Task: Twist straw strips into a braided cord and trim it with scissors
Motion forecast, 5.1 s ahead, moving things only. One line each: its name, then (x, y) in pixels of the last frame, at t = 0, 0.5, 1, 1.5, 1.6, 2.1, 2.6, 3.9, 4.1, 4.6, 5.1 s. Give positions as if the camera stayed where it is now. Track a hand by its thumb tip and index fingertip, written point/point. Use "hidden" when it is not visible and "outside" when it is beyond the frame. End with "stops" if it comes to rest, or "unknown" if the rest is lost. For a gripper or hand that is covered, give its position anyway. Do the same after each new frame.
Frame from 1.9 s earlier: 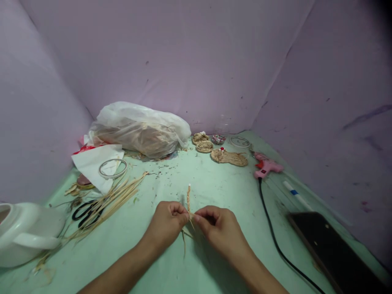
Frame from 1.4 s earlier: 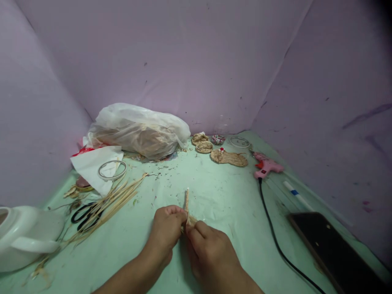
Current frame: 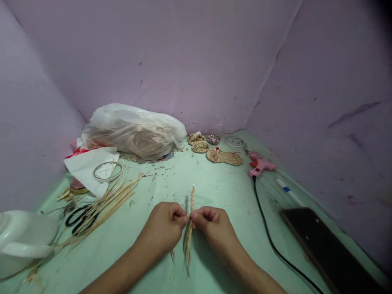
left hand: (188, 218)/(186, 227) (194, 234)/(200, 227) (191, 224)/(192, 228) (191, 222)/(191, 227) (190, 223)/(190, 228) (185, 220)/(186, 223) (184, 222)/(183, 220) (186, 216)/(190, 223) (194, 227)/(200, 239) (193, 218)/(193, 213) (190, 225)/(190, 227)
right hand: (190, 214)/(192, 225) (191, 209)/(192, 218) (186, 212)/(186, 223) (187, 212)/(185, 221) (187, 213)/(184, 222) (192, 222)/(188, 231) (188, 252)/(180, 250) (192, 212)/(194, 222) (191, 211)/(191, 217) (188, 213)/(191, 224) (187, 216)/(189, 220)

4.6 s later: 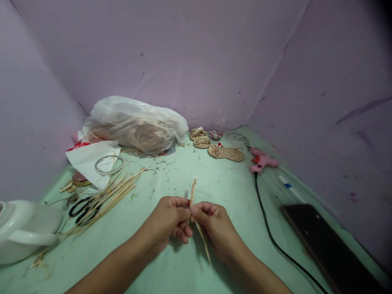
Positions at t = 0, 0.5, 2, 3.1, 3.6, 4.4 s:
braided straw cord: (192, 199) (191, 200) (187, 199) (191, 207) (193, 200) (198, 193)
left hand: (194, 210)/(194, 206) (191, 217)/(191, 219) (188, 211)/(186, 214) (193, 213)/(190, 219) (192, 209)/(190, 205) (193, 237)/(204, 229)
right hand: (189, 206)/(192, 216) (189, 209)/(190, 213) (192, 213)/(190, 215) (187, 214)/(188, 220) (191, 206)/(194, 218) (196, 198)/(195, 205)

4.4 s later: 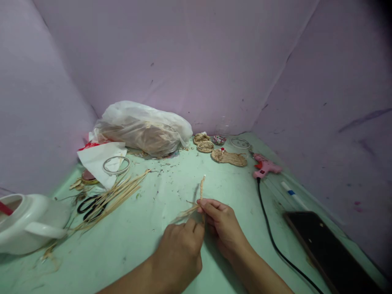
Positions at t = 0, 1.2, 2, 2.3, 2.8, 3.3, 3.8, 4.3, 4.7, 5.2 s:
braided straw cord: (202, 195) (200, 196) (199, 195) (199, 195) (200, 194) (199, 194) (198, 196) (199, 196) (201, 194) (224, 180)
long straw strip: hidden hidden hidden hidden (130, 221) (133, 220) (130, 200) (133, 204) (156, 230) (146, 257)
bunch of loose straw strips: (117, 195) (117, 195) (122, 196) (118, 196) (117, 208) (118, 200) (131, 197) (127, 199) stops
left hand: (195, 238)/(206, 232) (134, 176)/(135, 178) (126, 186)/(129, 185) (131, 171)/(132, 174) (156, 194)/(162, 188) (159, 204)/(161, 204) (141, 165)/(139, 169) (151, 172)/(152, 173) (182, 193)/(175, 196) (195, 223)/(190, 229)
right hand: (199, 199)/(198, 207) (195, 204)/(196, 207) (195, 204)/(195, 210) (195, 202)/(196, 211) (198, 201)/(199, 211) (197, 201)/(202, 213) (195, 202)/(199, 213) (196, 201)/(199, 213) (198, 199)/(200, 210) (217, 189)/(213, 193)

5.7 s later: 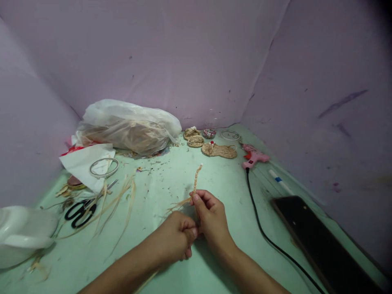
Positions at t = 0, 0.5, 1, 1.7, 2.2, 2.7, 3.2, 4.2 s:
braided straw cord: (195, 184) (192, 187) (206, 179) (198, 182) (193, 185) (192, 188) (192, 189) (188, 191)
long straw strip: (153, 276) (140, 274) (189, 205) (187, 202) (168, 235) (159, 240) (178, 241) (150, 251)
left hand: (196, 233)/(193, 246) (185, 201)/(186, 206) (189, 207)/(186, 213) (194, 203)/(190, 209) (193, 201)/(185, 204) (190, 203)/(182, 200) (186, 204)/(187, 200) (191, 206)/(185, 208)
right hand: (194, 192)/(192, 198) (189, 195)/(188, 201) (199, 188)/(197, 191) (196, 190)/(193, 194) (190, 194)/(187, 199) (188, 197)/(184, 202) (185, 200)/(182, 200) (184, 200)/(182, 201)

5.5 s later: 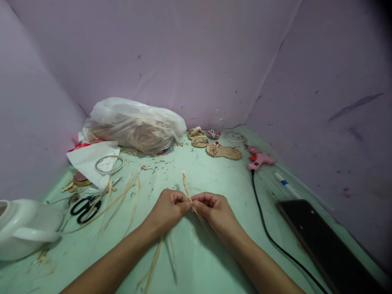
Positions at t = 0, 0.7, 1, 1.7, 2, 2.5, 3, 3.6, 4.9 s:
braided straw cord: (188, 193) (190, 192) (189, 193) (199, 194) (197, 193) (198, 190) (200, 189) (196, 188) (193, 191)
long straw strip: (156, 256) (170, 255) (178, 255) (181, 258) (176, 256) (155, 259) (169, 276) (213, 247) (207, 245)
left hand: (193, 204)/(189, 212) (188, 202)/(191, 210) (187, 204)/(190, 206) (192, 206)/(196, 213) (190, 205)/(193, 212) (190, 201)/(193, 207) (198, 207)/(202, 214) (184, 189)/(183, 180) (191, 205)/(191, 211)
right hand: (190, 202)/(190, 202) (194, 206)/(190, 210) (191, 220)/(182, 215) (190, 206)/(197, 217) (192, 204)/(190, 212) (195, 198)/(194, 205) (196, 196)/(197, 199) (193, 197)/(194, 200) (191, 200)/(193, 205)

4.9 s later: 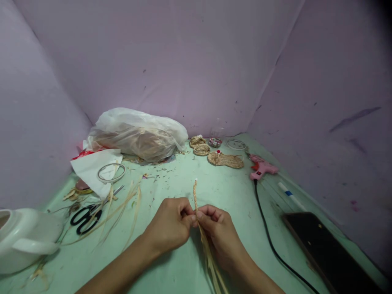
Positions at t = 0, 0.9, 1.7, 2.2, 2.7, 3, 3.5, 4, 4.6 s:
braided straw cord: (195, 202) (195, 200) (185, 201) (188, 201) (195, 201) (196, 203) (193, 203) (194, 203) (197, 202)
long straw strip: (210, 261) (222, 274) (245, 252) (237, 264) (227, 276) (228, 282) (222, 270) (219, 269) (216, 267)
left hand: (193, 217)/(193, 223) (196, 220)/(194, 223) (188, 219)/(190, 217) (185, 221)/(188, 218) (191, 220)/(193, 221) (190, 220)/(193, 224) (190, 222)/(193, 228) (190, 221)/(192, 225) (194, 214)/(195, 219)
right hand: (193, 211)/(196, 217) (195, 213)/(193, 221) (192, 223)/(188, 227) (188, 234)/(182, 234) (189, 217)/(192, 226) (190, 218)/(194, 223) (192, 220)/(194, 223) (191, 218)/(192, 222) (194, 210)/(199, 222)

